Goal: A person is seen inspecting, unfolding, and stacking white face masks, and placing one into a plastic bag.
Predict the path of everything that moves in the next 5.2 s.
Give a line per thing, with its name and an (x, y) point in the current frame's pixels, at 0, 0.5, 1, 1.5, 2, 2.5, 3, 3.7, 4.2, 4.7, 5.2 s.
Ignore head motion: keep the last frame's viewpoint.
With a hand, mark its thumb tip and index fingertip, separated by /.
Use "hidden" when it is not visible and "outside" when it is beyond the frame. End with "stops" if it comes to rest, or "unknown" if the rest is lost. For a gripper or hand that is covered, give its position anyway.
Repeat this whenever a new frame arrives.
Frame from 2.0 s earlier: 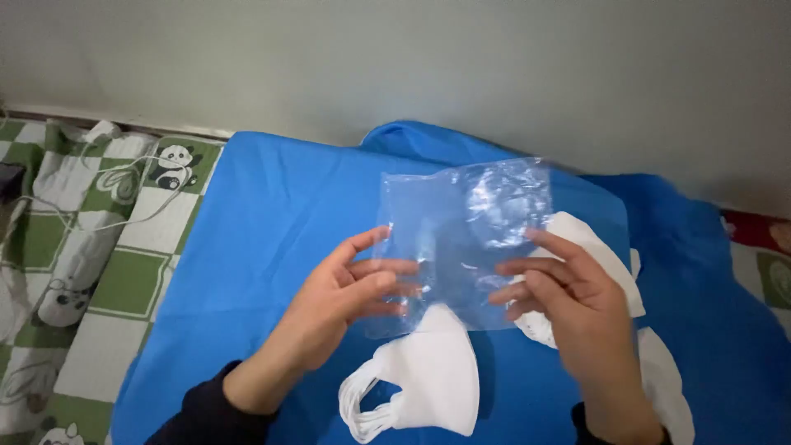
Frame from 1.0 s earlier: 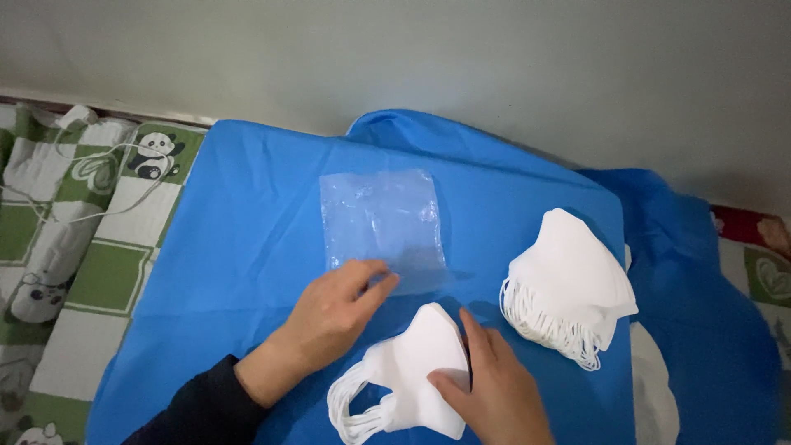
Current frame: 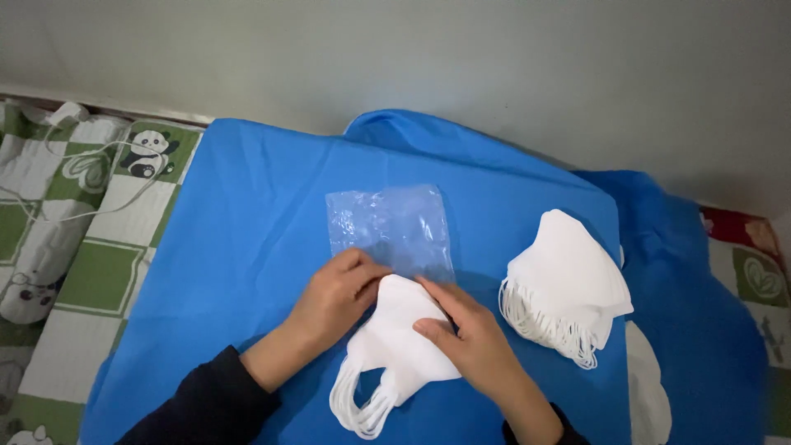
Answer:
clear plastic bag: (389, 235) (387, 232) (390, 241) (390, 241) (388, 240) (390, 239) (384, 239) (382, 240) (378, 255) (386, 267) (392, 274)
small stack of white masks: (398, 342) (395, 337) (397, 336) (399, 329) (395, 325) (400, 304) (408, 292) (405, 283) (396, 271) (398, 261) (399, 262)
left hand: (382, 281)/(392, 268) (382, 272)/(387, 267) (380, 301)/(328, 237) (389, 306)/(352, 227) (384, 299)/(353, 225) (364, 294)/(338, 226) (364, 302)/(346, 237) (374, 317)/(385, 304) (389, 347)/(400, 314) (396, 368)/(409, 327) (384, 369)/(400, 321)
right hand: (417, 319)/(417, 277) (419, 323)/(401, 301) (419, 324)/(405, 294) (428, 317)/(414, 291) (412, 348)/(394, 302) (413, 311)/(400, 280) (421, 296)/(385, 274) (429, 286)/(389, 251) (409, 284)/(376, 244) (403, 291)/(368, 242) (417, 307)/(399, 263)

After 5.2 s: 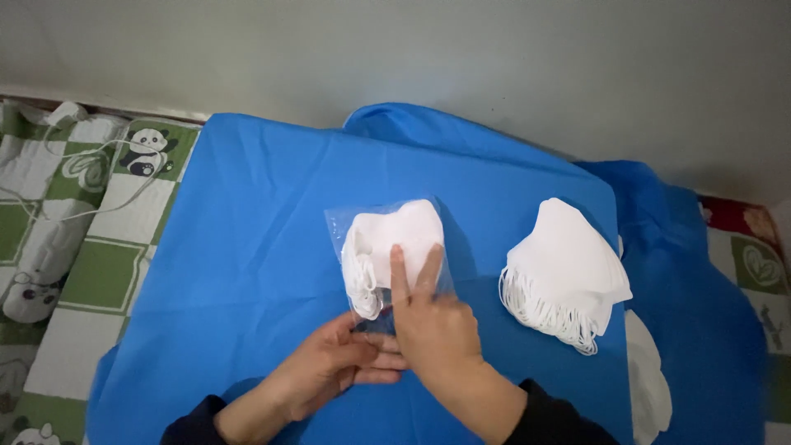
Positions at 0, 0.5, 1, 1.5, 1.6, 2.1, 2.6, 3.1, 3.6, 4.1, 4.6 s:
clear plastic bag: (389, 262) (390, 272) (389, 268) (389, 269) (389, 269) (389, 267) (392, 266) (389, 253) (389, 248) (390, 250) (392, 283)
small stack of white masks: (395, 250) (393, 256) (394, 251) (394, 252) (394, 251) (395, 249) (397, 249) (394, 250) (393, 248) (395, 250) (402, 280)
left hand: (382, 355)/(397, 308) (370, 327)/(342, 263) (344, 295)/(362, 273) (357, 294)/(358, 283) (357, 296)/(352, 286) (354, 307)/(366, 294) (362, 311)/(372, 301) (360, 318)/(352, 319) (351, 280)/(333, 287) (381, 283)/(369, 265) (387, 325)/(397, 296)
right hand: (415, 295)/(396, 252) (416, 343)/(415, 326) (419, 293)/(400, 268) (405, 297)/(404, 269) (409, 296)/(407, 271) (430, 324)/(424, 292) (443, 329)/(427, 311) (439, 307)/(435, 293) (430, 273)/(431, 285) (437, 274)/(432, 287) (427, 312)/(435, 274)

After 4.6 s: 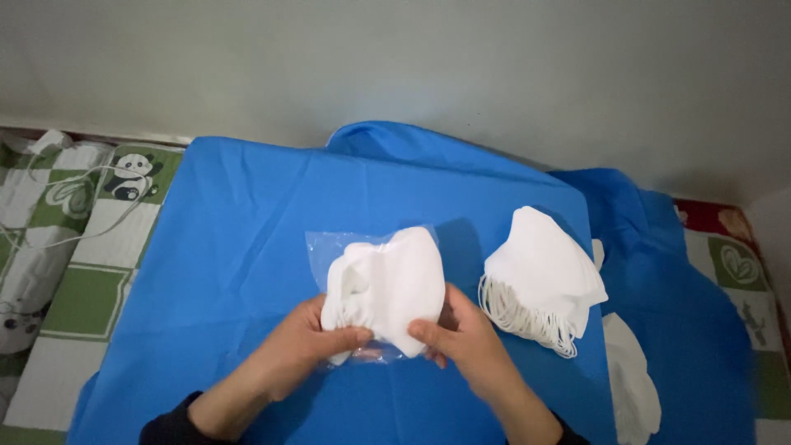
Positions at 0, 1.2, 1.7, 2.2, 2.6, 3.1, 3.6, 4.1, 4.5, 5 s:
white face mask: (543, 262) (543, 262) (543, 262) (535, 258) (457, 296) (410, 300) stops
right hand: (410, 321)/(418, 284) (554, 326)/(539, 307) (559, 272)/(582, 248) (549, 271)/(576, 253) (488, 331)/(482, 328) (439, 324)/(445, 281) (435, 332)/(426, 295) (551, 278)/(562, 252) (545, 266)/(574, 236) (542, 264)/(573, 237)

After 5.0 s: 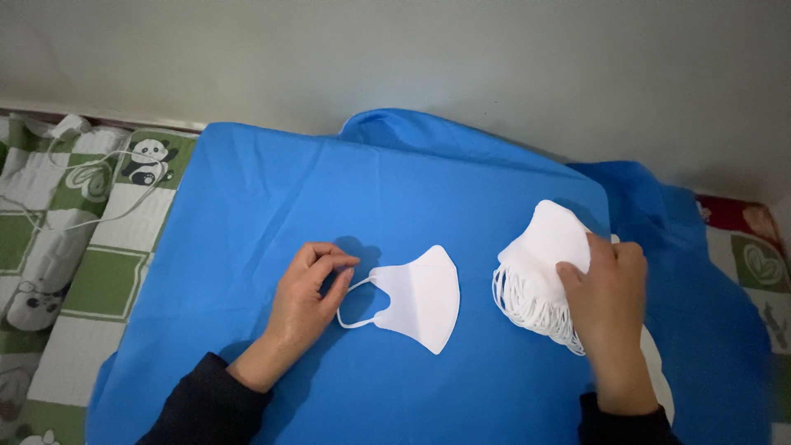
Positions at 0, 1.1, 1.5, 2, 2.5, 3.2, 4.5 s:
white face mask: (548, 252) (424, 296) (418, 296) (418, 296) (420, 297) (420, 297) hidden
white face mask: hidden (556, 254) (556, 254) (556, 254) (556, 254) (556, 254) (418, 297)
left hand: (349, 271)/(357, 260) (360, 291)/(369, 271) (356, 294)/(363, 272) (355, 294)/(361, 275) (344, 263)/(352, 253) (351, 269)/(356, 252) (355, 294)/(365, 269)
right hand: (559, 261)/(592, 235) (455, 319)/(460, 274) (449, 320)/(453, 280) (444, 322)/(447, 286) (574, 262)/(600, 239) (565, 264)/(594, 210) (442, 319)/(448, 283)

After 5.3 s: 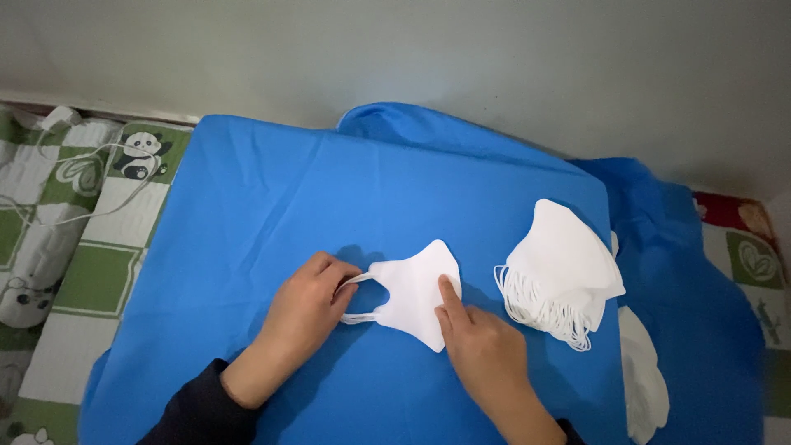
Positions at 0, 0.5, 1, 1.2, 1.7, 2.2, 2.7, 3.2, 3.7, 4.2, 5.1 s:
white face mask: (561, 255) (561, 255) (555, 253) (551, 255) (504, 290) (434, 305) (418, 293) stops
left hand: (355, 287)/(359, 273) (358, 274)/(356, 260) (356, 275)/(356, 261) (355, 272)/(353, 263) (387, 304)/(385, 252) (375, 297)/(384, 278) (359, 287)/(368, 266) (356, 289)/(366, 272) (346, 258)/(351, 249) stops
right hand: (441, 316)/(445, 281) (567, 265)/(593, 232) (561, 262)/(599, 215) (569, 269)/(580, 211) (509, 315)/(511, 258) (459, 324)/(456, 279) (444, 313)/(453, 271) (440, 311)/(450, 277) (575, 265)/(604, 233) (571, 260)/(593, 231) (568, 261)/(590, 227)

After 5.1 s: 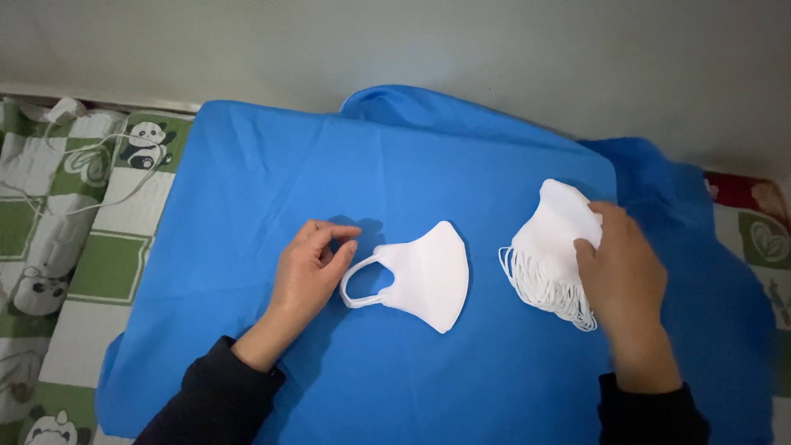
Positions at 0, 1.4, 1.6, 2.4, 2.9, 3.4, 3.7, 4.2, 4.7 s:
white face mask: (557, 232) (422, 274) stops
white face mask: hidden (567, 234) (567, 234) (567, 234) (567, 234) (567, 234) (567, 234) (567, 250) (441, 275)
left hand: (352, 243)/(359, 232) (360, 274)/(369, 242) (361, 273)/(371, 243) (366, 257)/(368, 235) (359, 249)/(367, 235) (360, 250)/(368, 235) (361, 251)/(368, 236) (365, 254)/(369, 232) (371, 269)/(381, 254)
right hand: (574, 239)/(596, 204) (450, 288)/(455, 252) (449, 286)/(455, 252) (520, 265)/(527, 238) (576, 239)/(606, 216) (575, 242)/(616, 190) (574, 242)/(612, 193) (595, 255)/(601, 219) (480, 287)/(494, 238)

